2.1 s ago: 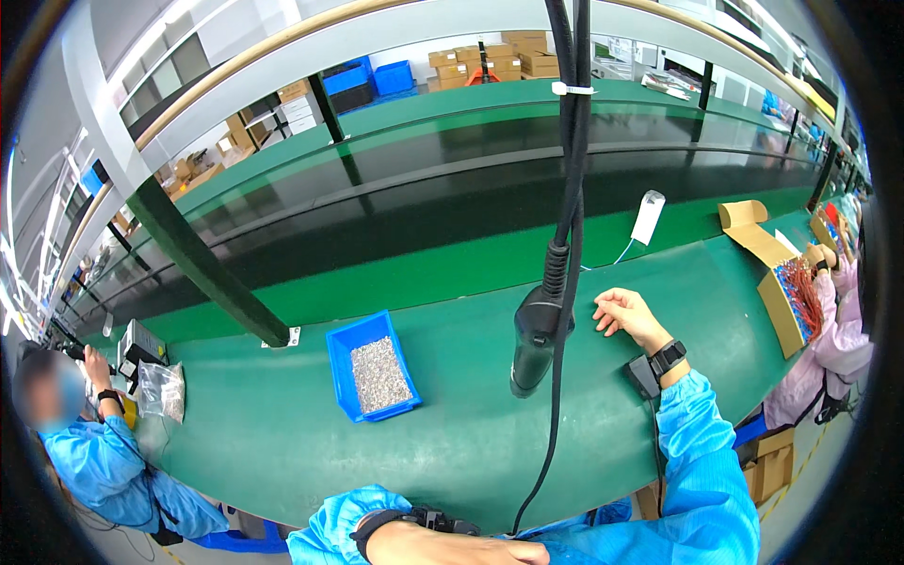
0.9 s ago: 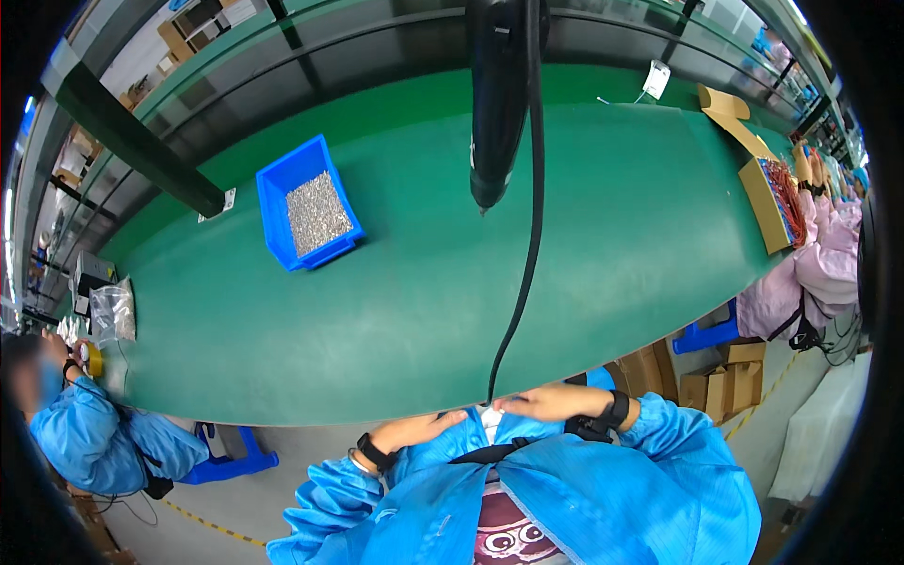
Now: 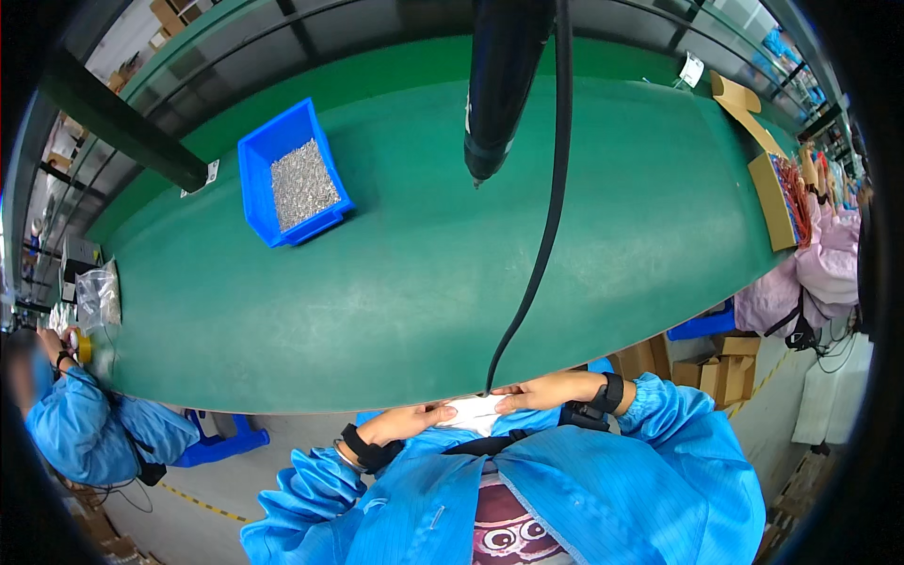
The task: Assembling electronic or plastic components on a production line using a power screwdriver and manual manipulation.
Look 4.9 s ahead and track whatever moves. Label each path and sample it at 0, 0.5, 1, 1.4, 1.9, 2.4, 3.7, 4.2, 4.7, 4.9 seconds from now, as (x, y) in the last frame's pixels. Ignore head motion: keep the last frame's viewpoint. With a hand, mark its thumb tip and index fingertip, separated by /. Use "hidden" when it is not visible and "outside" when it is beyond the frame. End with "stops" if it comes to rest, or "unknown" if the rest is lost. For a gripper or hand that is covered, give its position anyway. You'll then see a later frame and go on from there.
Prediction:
white cloth: (473, 412) (470, 408) (469, 408) (487, 395) hidden hidden hidden hidden hidden hidden
left hand: (455, 417)/(458, 414) (419, 388)/(421, 383) (424, 420)/(423, 418) (432, 388)/(435, 380) (409, 362)/(414, 353) (297, 303)/(305, 290) (311, 199)/(306, 163) (294, 182)/(293, 154) (305, 202)/(304, 178) (306, 206)/(303, 186)
right hand: (500, 416)/(490, 404) (503, 374)/(503, 370) (494, 388)/(494, 382) (489, 381)/(490, 367) (519, 372)/(516, 359) (618, 175)/(584, 158) (493, 108)/(489, 117) (492, 108)/(487, 117) (498, 112)/(492, 119) (498, 112)/(491, 119)

